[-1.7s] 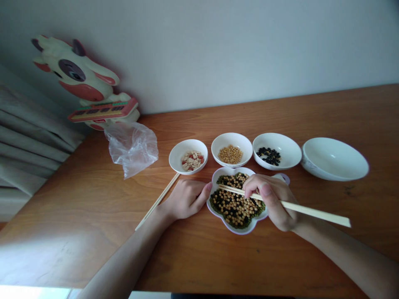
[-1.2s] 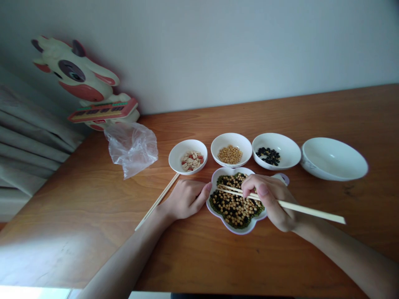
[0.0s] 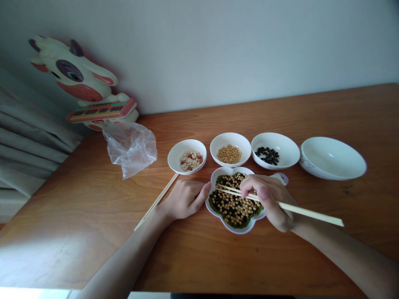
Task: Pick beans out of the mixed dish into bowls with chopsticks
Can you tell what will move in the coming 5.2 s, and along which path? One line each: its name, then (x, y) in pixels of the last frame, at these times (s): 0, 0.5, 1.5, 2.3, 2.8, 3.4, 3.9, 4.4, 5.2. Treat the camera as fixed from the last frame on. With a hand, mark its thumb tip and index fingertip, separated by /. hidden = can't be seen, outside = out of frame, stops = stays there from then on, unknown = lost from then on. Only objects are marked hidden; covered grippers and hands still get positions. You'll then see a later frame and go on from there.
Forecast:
pair of wooden chopsticks: (279, 205) (279, 204) (315, 184) (282, 202) (283, 203) (283, 203) (288, 201) (284, 202) (285, 203)
right hand: (258, 190)/(246, 200) (257, 188)/(246, 201) (319, 162)/(274, 179) (261, 189)/(249, 201) (262, 189)/(248, 200) (261, 188)/(250, 201) (269, 186)/(252, 200) (261, 188)/(250, 201) (260, 188)/(250, 201)

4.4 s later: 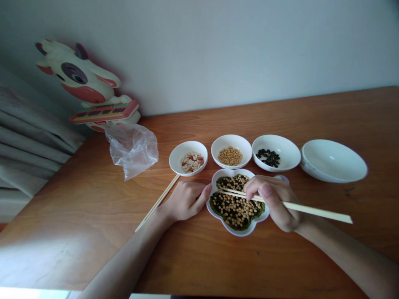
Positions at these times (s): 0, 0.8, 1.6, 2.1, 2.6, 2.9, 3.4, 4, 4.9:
pair of wooden chopsticks: (286, 204) (286, 206) (285, 208) (285, 208) (319, 191) (309, 189) (287, 205) (291, 202) (288, 203)
right hand: (262, 190)/(251, 203) (261, 190)/(251, 203) (261, 194)/(251, 206) (259, 192)/(250, 204) (355, 179)/(287, 184) (307, 171)/(270, 185) (266, 189)/(252, 201) (272, 185)/(254, 200) (265, 187)/(252, 201)

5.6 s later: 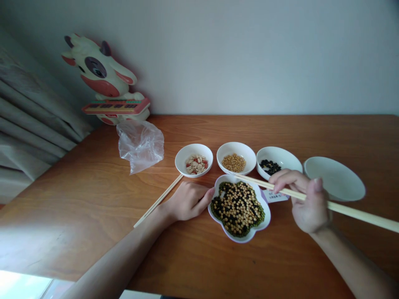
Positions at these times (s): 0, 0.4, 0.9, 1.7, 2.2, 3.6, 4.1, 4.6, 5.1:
pair of wooden chopsticks: (315, 200) (287, 212) (284, 211) (311, 208) (284, 212) (294, 212) (285, 216) (282, 215) (290, 215)
right hand: (312, 179)/(275, 193) (267, 194)/(252, 207) (265, 194)/(251, 206) (297, 188)/(268, 201) (267, 194)/(253, 205) (279, 197)/(260, 211) (266, 200)/(251, 212) (260, 198)/(250, 211) (270, 197)/(254, 211)

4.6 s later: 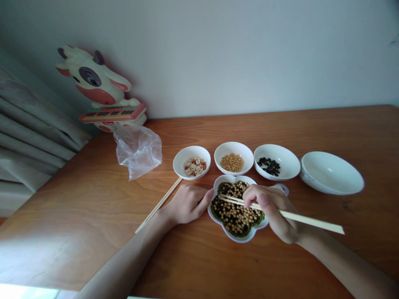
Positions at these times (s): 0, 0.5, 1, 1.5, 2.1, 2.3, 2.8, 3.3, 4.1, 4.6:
pair of wooden chopsticks: (281, 213) (288, 212) (316, 196) (319, 198) (315, 196) (321, 195) (310, 195) (305, 201) (312, 197) (325, 194)
right hand: (258, 197)/(249, 210) (267, 195)/(254, 210) (308, 171)/(273, 180) (304, 181)/(277, 198) (286, 180)/(272, 194) (292, 180)/(277, 195) (280, 179)/(270, 195) (277, 183)/(267, 198) (291, 180)/(280, 214) (327, 175)/(302, 208)

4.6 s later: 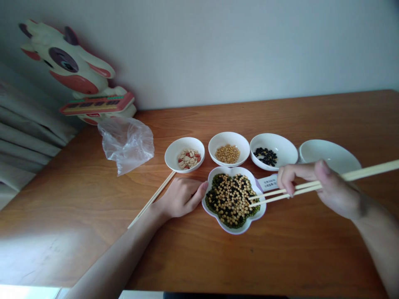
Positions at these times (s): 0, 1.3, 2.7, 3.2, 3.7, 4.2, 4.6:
pair of wooden chopsticks: (324, 184) (313, 191) (320, 191) (313, 194) (330, 194) (324, 184) (305, 205)
right hand: (328, 163)/(299, 198) (294, 176)/(279, 204) (300, 174)/(280, 202) (294, 180)/(275, 203) (324, 175)/(289, 203) (332, 159)/(280, 169) (303, 192)/(269, 194)

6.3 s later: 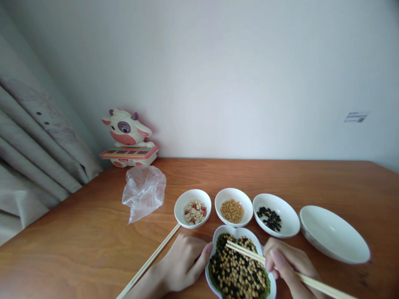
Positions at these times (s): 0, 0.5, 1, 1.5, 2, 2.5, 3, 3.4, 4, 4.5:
pair of wooden chopsticks: (294, 274) (293, 287) (290, 288) (300, 290) (300, 293) (301, 293) (308, 296) (316, 293) (310, 282) (307, 295)
right hand: (272, 255)/(273, 279) (294, 282)/(285, 296) (282, 272)/outside (280, 270)/outside (282, 273)/outside (280, 270)/outside (281, 269)/(272, 293) (288, 265)/(275, 284) (282, 254)/(273, 271) (274, 263)/(264, 271)

